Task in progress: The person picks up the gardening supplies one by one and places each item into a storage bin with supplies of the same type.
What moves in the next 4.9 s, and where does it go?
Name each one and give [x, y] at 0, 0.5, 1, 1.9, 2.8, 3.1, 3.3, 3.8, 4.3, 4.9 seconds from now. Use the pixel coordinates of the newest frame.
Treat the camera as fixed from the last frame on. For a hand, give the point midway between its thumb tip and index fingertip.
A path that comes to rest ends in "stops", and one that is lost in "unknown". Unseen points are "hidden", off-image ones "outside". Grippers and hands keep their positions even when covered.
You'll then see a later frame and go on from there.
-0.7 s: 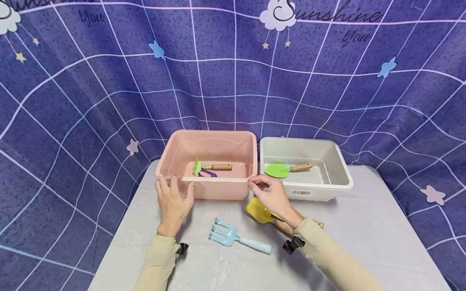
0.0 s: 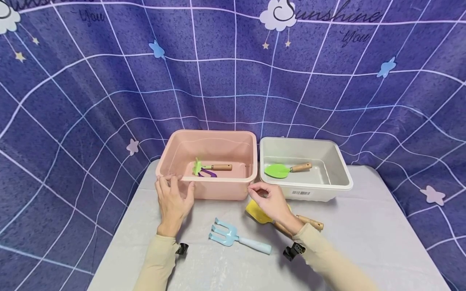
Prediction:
right hand: [243, 190] [244, 195] [247, 199] [247, 211] [249, 224] [248, 228] [249, 230] [249, 235] [248, 237] [246, 246]

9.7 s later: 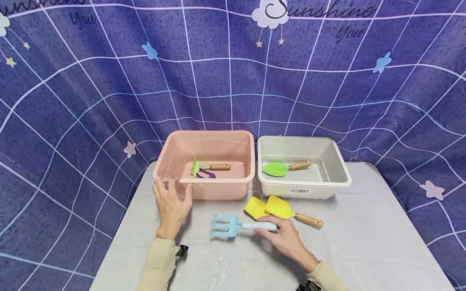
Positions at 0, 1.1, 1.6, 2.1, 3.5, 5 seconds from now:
light blue hand rake: [242, 226] [244, 222] [247, 213] [248, 212] [248, 206] [245, 201]
right hand: [251, 227] [254, 222] [258, 215] [259, 214] [260, 207] [258, 203]

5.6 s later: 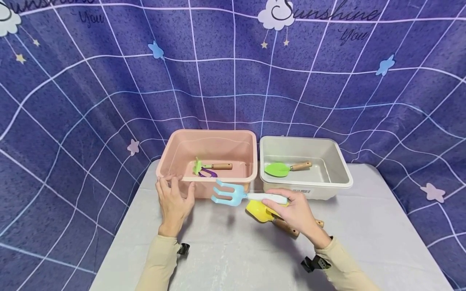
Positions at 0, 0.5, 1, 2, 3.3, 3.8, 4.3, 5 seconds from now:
light blue hand rake: [247, 196] [246, 194] [243, 193] [246, 184] [248, 180] [247, 178] [247, 175] [244, 173]
right hand: [260, 198] [258, 197] [256, 194] [259, 187] [261, 183] [259, 180] [259, 176] [255, 173]

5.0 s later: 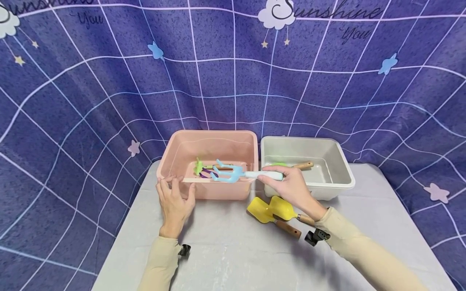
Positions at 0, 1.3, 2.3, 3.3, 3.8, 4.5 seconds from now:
light blue hand rake: [245, 174] [240, 170] [239, 163] [236, 158] [233, 158] [226, 161]
right hand: [256, 174] [251, 169] [249, 162] [245, 157] [242, 155] [233, 158]

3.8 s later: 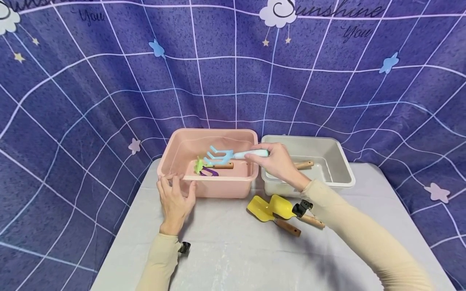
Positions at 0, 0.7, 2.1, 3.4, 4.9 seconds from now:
light blue hand rake: [234, 156] [226, 159] [221, 160] [218, 167] [191, 173]
right hand: [243, 153] [233, 156] [225, 157] [221, 159] [223, 161]

